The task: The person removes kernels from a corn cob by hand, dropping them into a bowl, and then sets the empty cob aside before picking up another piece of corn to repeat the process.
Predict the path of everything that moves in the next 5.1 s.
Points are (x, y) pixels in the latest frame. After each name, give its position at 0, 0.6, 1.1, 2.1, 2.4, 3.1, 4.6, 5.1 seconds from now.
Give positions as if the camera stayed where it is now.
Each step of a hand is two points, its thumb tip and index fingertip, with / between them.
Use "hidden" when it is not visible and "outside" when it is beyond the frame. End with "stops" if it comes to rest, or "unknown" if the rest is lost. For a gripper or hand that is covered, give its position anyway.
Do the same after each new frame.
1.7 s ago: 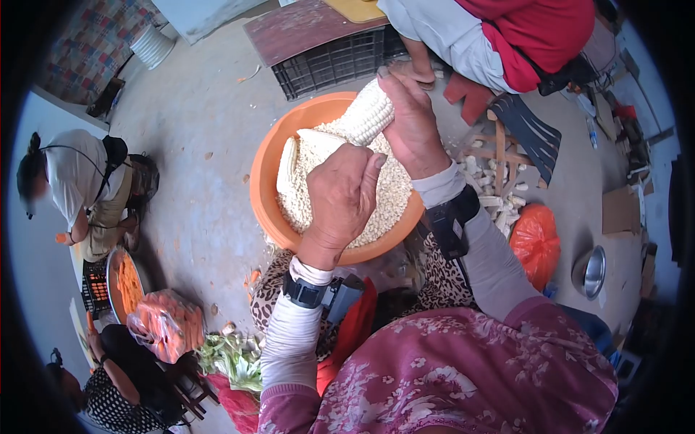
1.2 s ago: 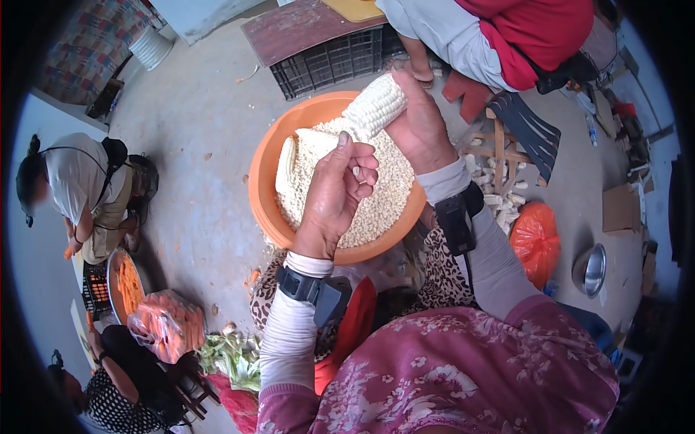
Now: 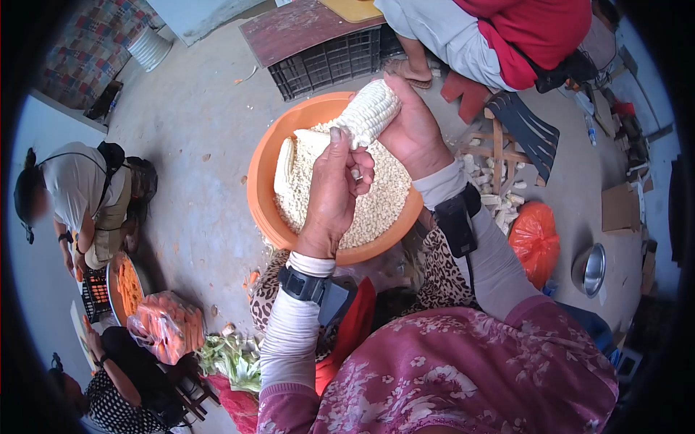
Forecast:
white corn cob piece: (368, 113) (370, 113) (372, 107) (380, 173) (377, 165) (374, 171) (374, 167) (373, 162)
left hand: (333, 131)/(364, 148) (345, 132)/(362, 163) (344, 139)/(355, 166) (312, 129)/(326, 157) (314, 130)/(329, 159) (314, 135)/(335, 159) (319, 134)/(335, 156) (334, 142)/(338, 157)
right hand: (392, 76)/(376, 79) (391, 76)/(373, 80) (399, 71)/(386, 75) (347, 150)/(329, 133) (346, 144)/(338, 137) (341, 150)/(340, 149) (345, 143)/(342, 140) (349, 138)/(350, 137)

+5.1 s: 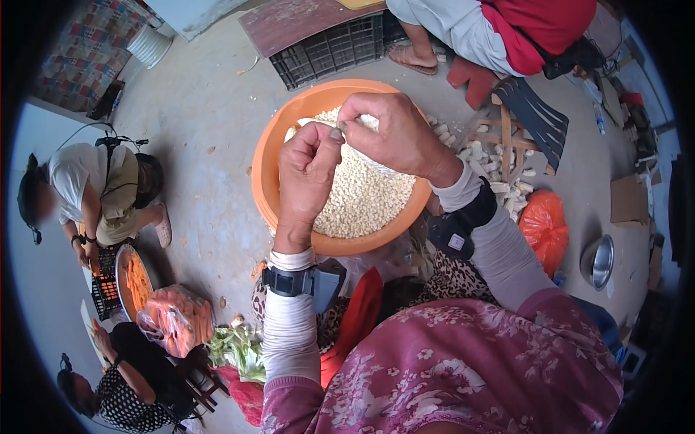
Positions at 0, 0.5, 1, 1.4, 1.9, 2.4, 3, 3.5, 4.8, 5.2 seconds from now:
white corn cob piece: (375, 150) (374, 138) (379, 114) (376, 109) (389, 105) (383, 111) (372, 113) (378, 116) (393, 109) (386, 108)
left hand: (334, 130)/(339, 146) (320, 141)/(323, 152) (324, 126)/(360, 149) (338, 115)/(362, 139) (360, 123)/(376, 133) (338, 117)/(365, 136) (341, 135)/(340, 129) (354, 142)/(345, 136) (360, 125)/(364, 128) (341, 122)/(353, 122)
right hand: (349, 126)/(351, 125) (365, 88)/(356, 93) (394, 63)/(376, 71) (400, 55)/(379, 67) (407, 57)/(394, 64) (394, 61)/(386, 67) (382, 65)/(377, 70) (382, 65)/(374, 73) (398, 61)/(390, 70) (399, 61)/(389, 70)

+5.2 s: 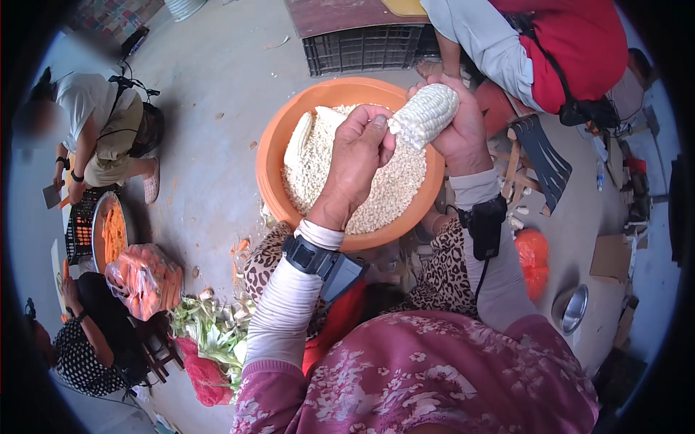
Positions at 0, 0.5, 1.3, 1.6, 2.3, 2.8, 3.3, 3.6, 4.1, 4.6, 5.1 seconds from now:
white corn cob piece: (425, 115) (425, 113) (429, 116) (428, 118) (434, 116) (428, 116) (408, 117) (418, 114) (418, 113) (414, 115) (410, 117)
left hand: (381, 116)/(392, 119) (399, 126)/(393, 123) (394, 122)/(394, 120) (407, 131)/(399, 141) (401, 123)/(412, 144) (377, 111)/(414, 146) (366, 106)/(397, 129) (377, 109)/(408, 136) (370, 105)/(388, 126) (386, 118)/(401, 139) (389, 114)/(401, 135)
right hand: (446, 75)/(435, 81) (447, 74)/(436, 79) (443, 75)/(427, 80) (443, 76)/(426, 80) (445, 74)/(432, 76) (450, 71)/(433, 74) (428, 76)/(417, 79) (433, 76)/(422, 79) (434, 76)/(422, 76) (431, 80)/(421, 74) (424, 82)/(420, 74)

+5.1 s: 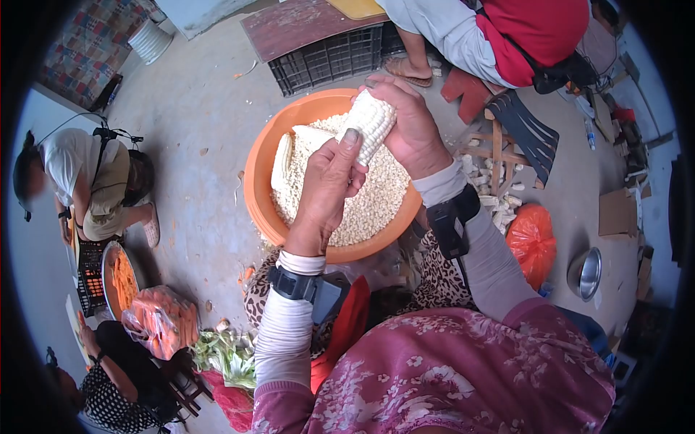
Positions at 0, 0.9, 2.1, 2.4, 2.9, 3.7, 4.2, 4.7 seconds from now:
left hand: (343, 129)/(363, 145) (354, 135)/(367, 153) (347, 133)/(371, 148) (341, 128)/(371, 140) (345, 131)/(371, 140) (342, 130)/(367, 135) (356, 130)/(371, 141) (343, 124)/(372, 132)
right hand: (375, 88)/(370, 80) (375, 82)/(371, 83) (387, 80)/(376, 80) (379, 82)/(373, 78) (387, 78)/(375, 78) (385, 77)/(380, 74) (388, 82)/(379, 76) (384, 84)/(380, 78)

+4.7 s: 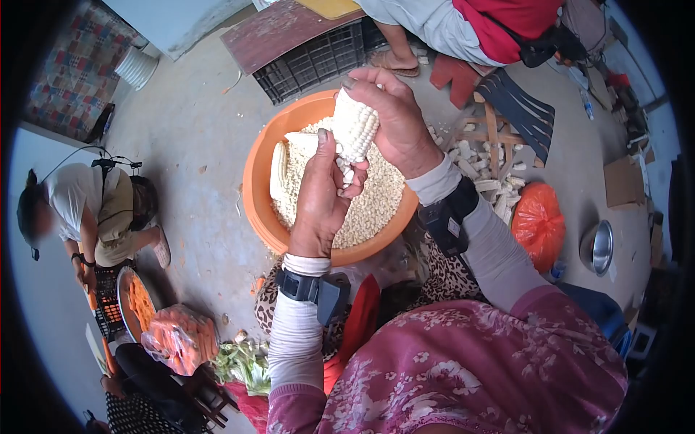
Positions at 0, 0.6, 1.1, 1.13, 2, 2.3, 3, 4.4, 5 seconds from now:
left hand: (320, 131)/(352, 134) (333, 140)/(355, 138) (334, 140)/(353, 138) (333, 139)/(354, 139) (356, 142)/(348, 134) (357, 142)/(343, 131) (325, 131)/(355, 139) (337, 135)/(350, 133) (338, 134)/(344, 131)

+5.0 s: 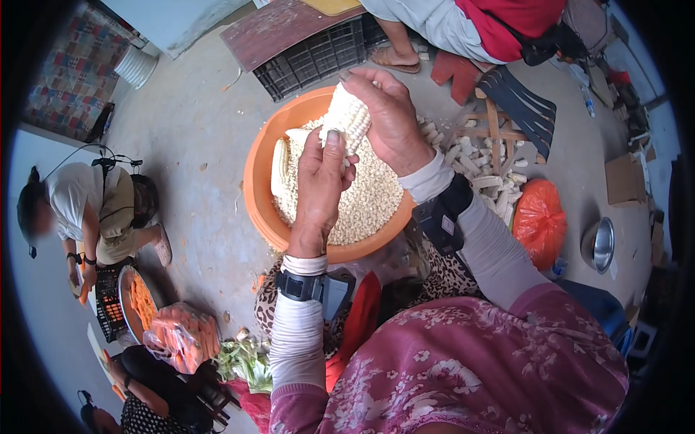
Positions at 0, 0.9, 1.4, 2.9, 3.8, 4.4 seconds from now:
left hand: (338, 131)/(344, 127) (345, 133)/(347, 129) (313, 133)/(326, 129) (311, 127)/(330, 134) (315, 129)/(326, 133) (304, 127)/(325, 131)
right hand: (348, 75)/(351, 75) (351, 78)/(350, 71) (334, 89)/(342, 77) (333, 89)/(339, 75) (344, 81)/(343, 75) (337, 88)/(339, 81)

